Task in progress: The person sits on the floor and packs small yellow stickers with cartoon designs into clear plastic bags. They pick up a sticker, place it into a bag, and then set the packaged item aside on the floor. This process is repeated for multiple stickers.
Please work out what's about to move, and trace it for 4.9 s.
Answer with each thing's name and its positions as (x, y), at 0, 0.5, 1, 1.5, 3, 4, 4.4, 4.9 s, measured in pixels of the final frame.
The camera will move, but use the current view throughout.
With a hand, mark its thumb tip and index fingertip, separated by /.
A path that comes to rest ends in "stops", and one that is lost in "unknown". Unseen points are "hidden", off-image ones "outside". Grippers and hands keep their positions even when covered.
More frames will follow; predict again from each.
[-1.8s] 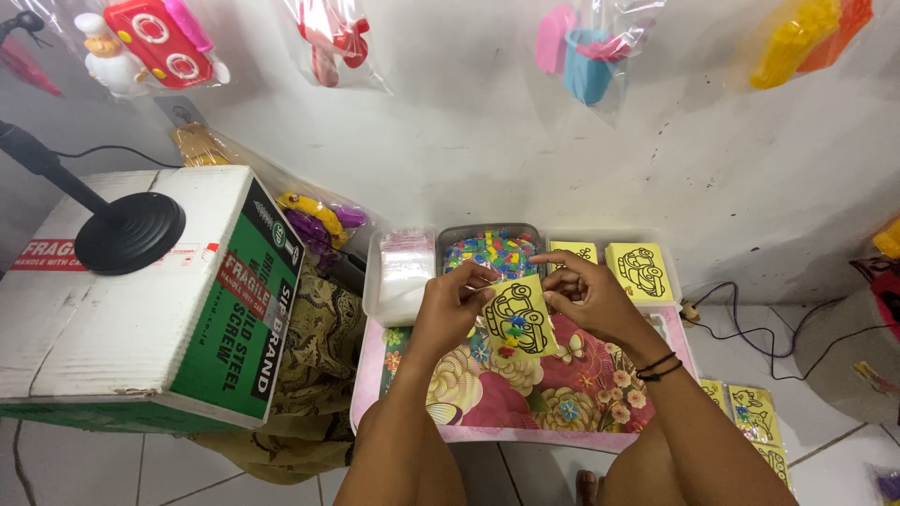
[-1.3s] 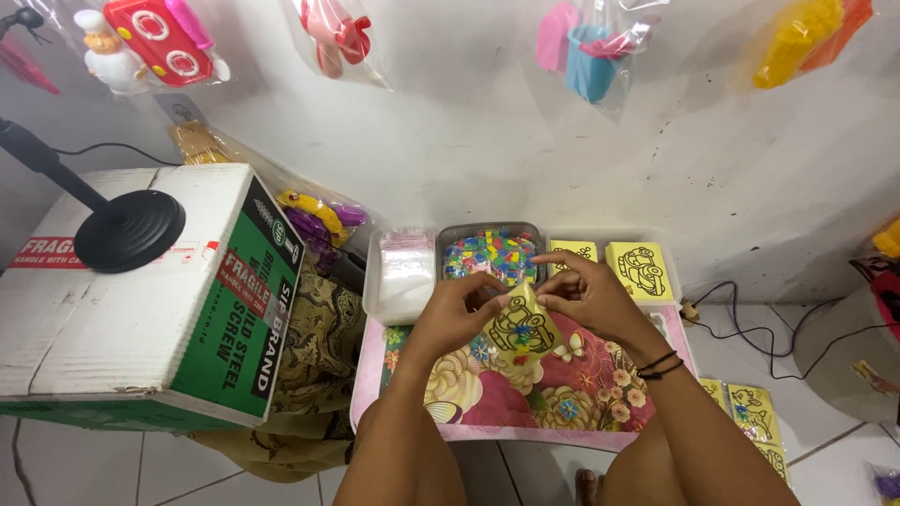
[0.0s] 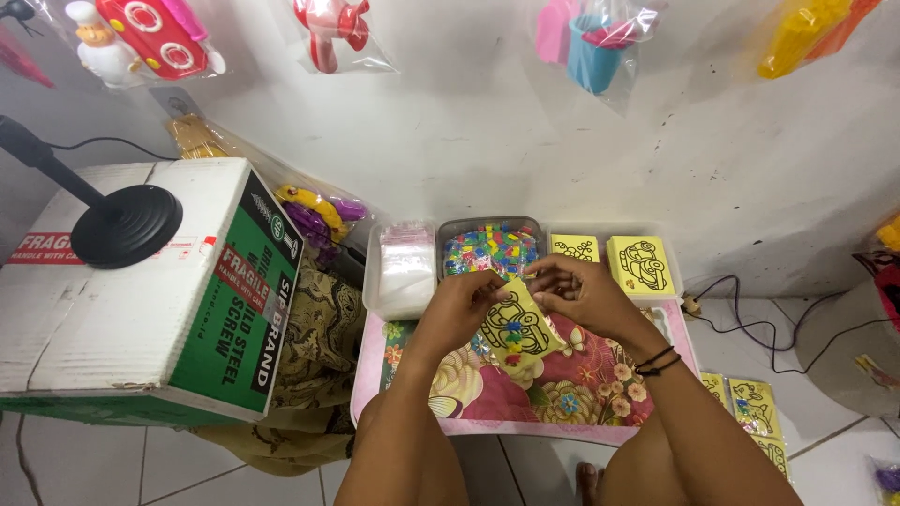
bagged yellow car sticker with colored pieces: (516, 326) (507, 330) (509, 335) (526, 301) (610, 284) outside outside outside
left hand: (499, 294)/(504, 297) (494, 294)/(502, 295) (499, 298)/(506, 296) (501, 301)/(500, 255) (493, 304)/(488, 254) (483, 318)/(482, 273) (476, 311)/(478, 273) (482, 310)/(486, 282)
right hand: (541, 297)/(529, 268) (536, 310)/(514, 265) (534, 310)/(514, 264) (546, 280)/(544, 239) (639, 265)/(643, 261) outside outside outside

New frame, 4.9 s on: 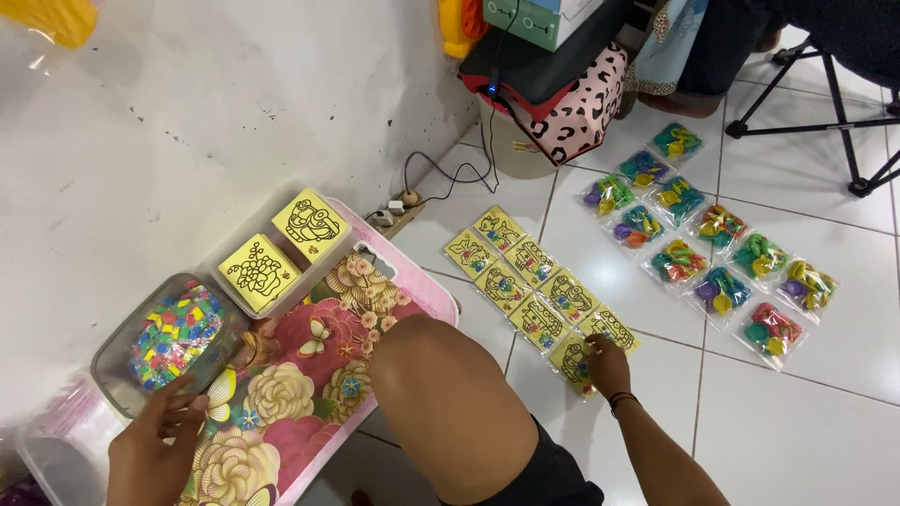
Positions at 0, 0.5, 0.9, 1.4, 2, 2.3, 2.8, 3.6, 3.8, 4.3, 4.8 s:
left hand: (202, 414)/(189, 384) (207, 410)/(198, 392) (210, 408)/(206, 394) (207, 409)/(205, 395) (207, 413)/(205, 399) (206, 414)/(203, 401) (206, 415)/(203, 402) (183, 412)/(184, 391) (166, 405)/(165, 394) (198, 397)/(189, 385) (167, 409)/(171, 408)
right hand: (596, 353)/(586, 342) (588, 367)/(593, 345) (561, 383)/(564, 354) (562, 376)/(564, 359) (577, 364)/(585, 348) (590, 369)/(601, 349) (582, 372)/(601, 348) (392, 269)/(384, 251) (263, 324)/(245, 312) (256, 403)/(243, 405) (243, 418)/(231, 418)

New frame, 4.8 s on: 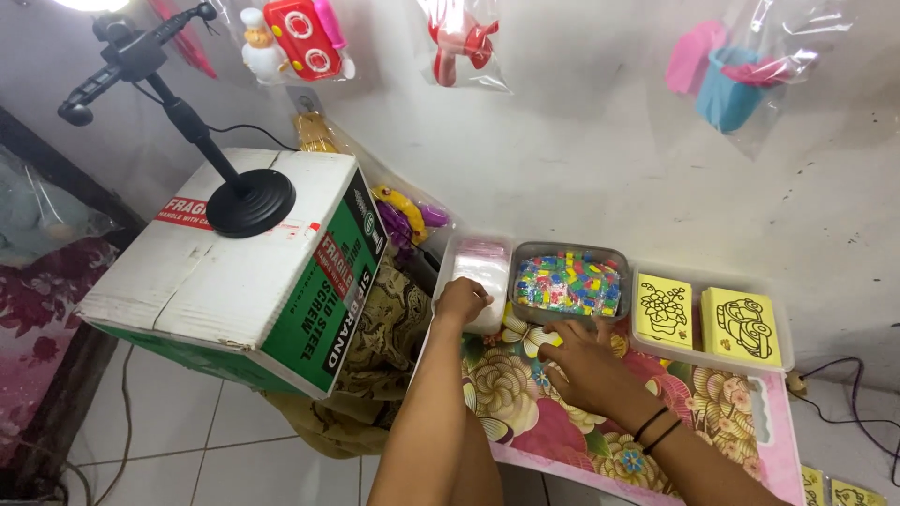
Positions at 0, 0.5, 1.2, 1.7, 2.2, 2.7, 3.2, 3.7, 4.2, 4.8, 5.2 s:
yellow flower sticker: (664, 311) (664, 311) (664, 311) (664, 311) (664, 311) (664, 311) (664, 311) (664, 311) (664, 311) (646, 282) (648, 277)
clear plastic bag: hidden (466, 277) (580, 311) (593, 312) (583, 321) (578, 331) (578, 333) (578, 328) (571, 302) stops
left hand: (487, 300)/(485, 300) (458, 277)/(462, 278) (574, 319)/(590, 314) (589, 303)/(589, 296) (574, 307)/(571, 304) (571, 302)/(563, 311) (574, 311)/(559, 324) (573, 303)/(558, 313) (564, 299)/(546, 312) stops
right hand: (553, 370)/(541, 359) (532, 360)/(531, 351) (595, 282)/(576, 279) (607, 282)/(599, 287) (600, 287)/(599, 283) (641, 271)/(623, 276) (611, 294)/(592, 303) (646, 264)/(616, 279) (632, 314)/(642, 298) (626, 312)/(642, 299) (654, 295)/(657, 284)

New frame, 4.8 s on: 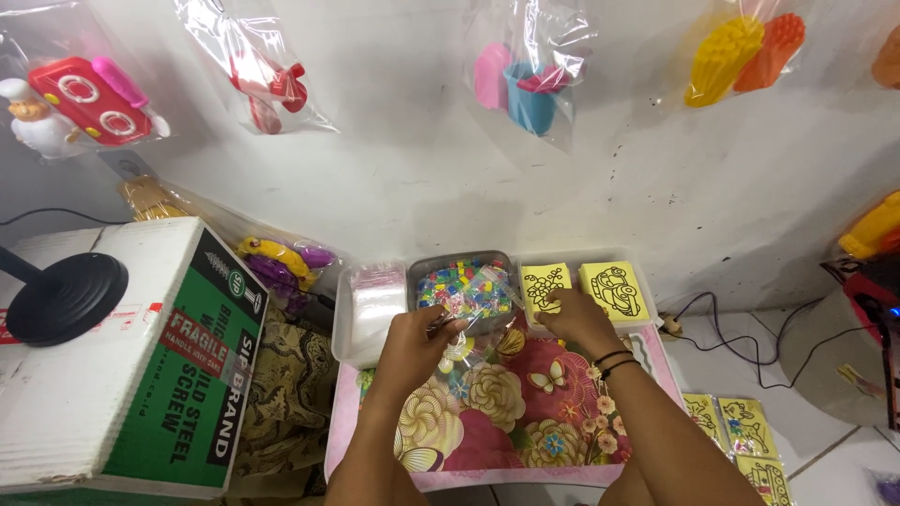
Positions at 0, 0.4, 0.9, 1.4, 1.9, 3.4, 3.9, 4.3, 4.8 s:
yellow flower sticker: (546, 288) (545, 286) (546, 269) (523, 270) (530, 271) (513, 285) (505, 293) (488, 303) (475, 313)
right hand: (536, 318)/(550, 302) (557, 298)/(559, 287) (568, 288)/(589, 243) (556, 281)/(585, 229) (562, 276)/(591, 241) (572, 268)/(577, 256) (562, 273)/(566, 259) (545, 278)/(552, 263) (537, 285)/(541, 270)

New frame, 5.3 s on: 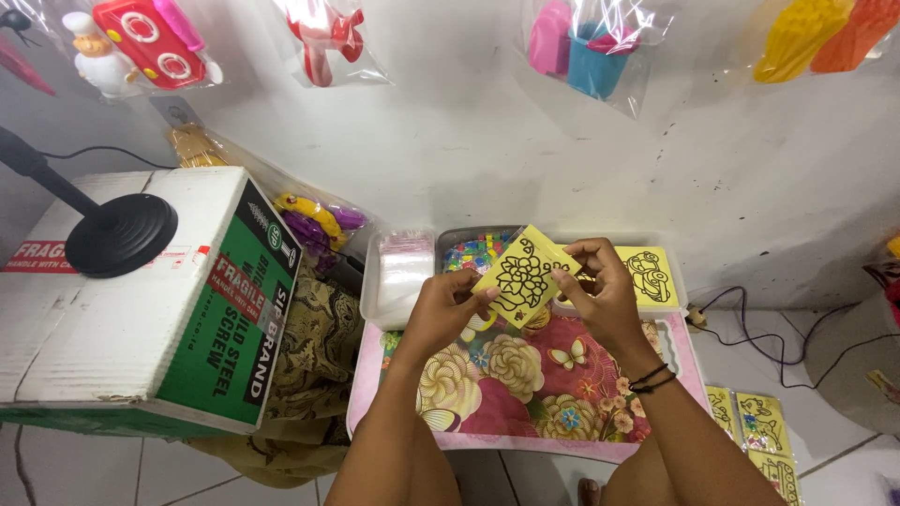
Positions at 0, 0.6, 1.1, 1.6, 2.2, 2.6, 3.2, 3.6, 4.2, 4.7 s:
yellow flower sticker: (526, 277) (525, 282) (522, 283) (517, 288) (512, 291) (516, 291) (524, 288) (523, 285) (520, 283) (516, 287)
clear plastic bag: (512, 295) (515, 293) (515, 292) (514, 288) (514, 288) (517, 287) stops
left hand: (493, 293)/(493, 295) (498, 298)/(498, 295) (497, 302)/(496, 293) (496, 302)/(492, 295) (498, 299)/(496, 294) (505, 300)/(500, 294) (515, 316)/(509, 297) stops
right hand: (557, 271)/(568, 250) (561, 268)/(563, 253) (559, 269)/(562, 256) (560, 272)/(554, 267) (548, 281)/(542, 263) (537, 290)/(535, 258) (550, 279)/(547, 254) (552, 275)/(561, 259) stops

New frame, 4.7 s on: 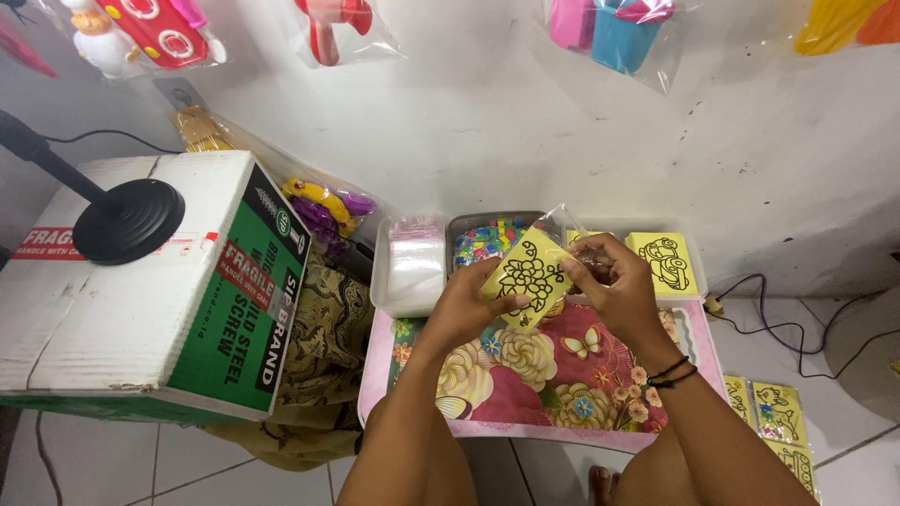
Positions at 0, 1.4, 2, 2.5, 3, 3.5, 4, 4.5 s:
yellow flower sticker: (529, 277) (524, 287) (509, 288) (506, 285) (510, 287) (511, 287) (512, 287) (509, 277)
clear plastic bag: (533, 271) (527, 283) (513, 283) (512, 280) (515, 281) (517, 281) (518, 281) (515, 271)
left hand: (530, 306)/(523, 288) (524, 308)/(520, 285) (503, 306)/(501, 280) (496, 298)/(493, 276) (503, 302)/(499, 276) (503, 302)/(499, 274) (504, 304)/(498, 272) (502, 290)/(496, 267)
right hand: (566, 262)/(570, 252) (564, 271)/(567, 273) (590, 247)/(580, 260) (559, 328)/(554, 311) (547, 327)/(544, 303) (549, 333)/(546, 318) (558, 317)/(552, 305) (548, 290)/(549, 287)

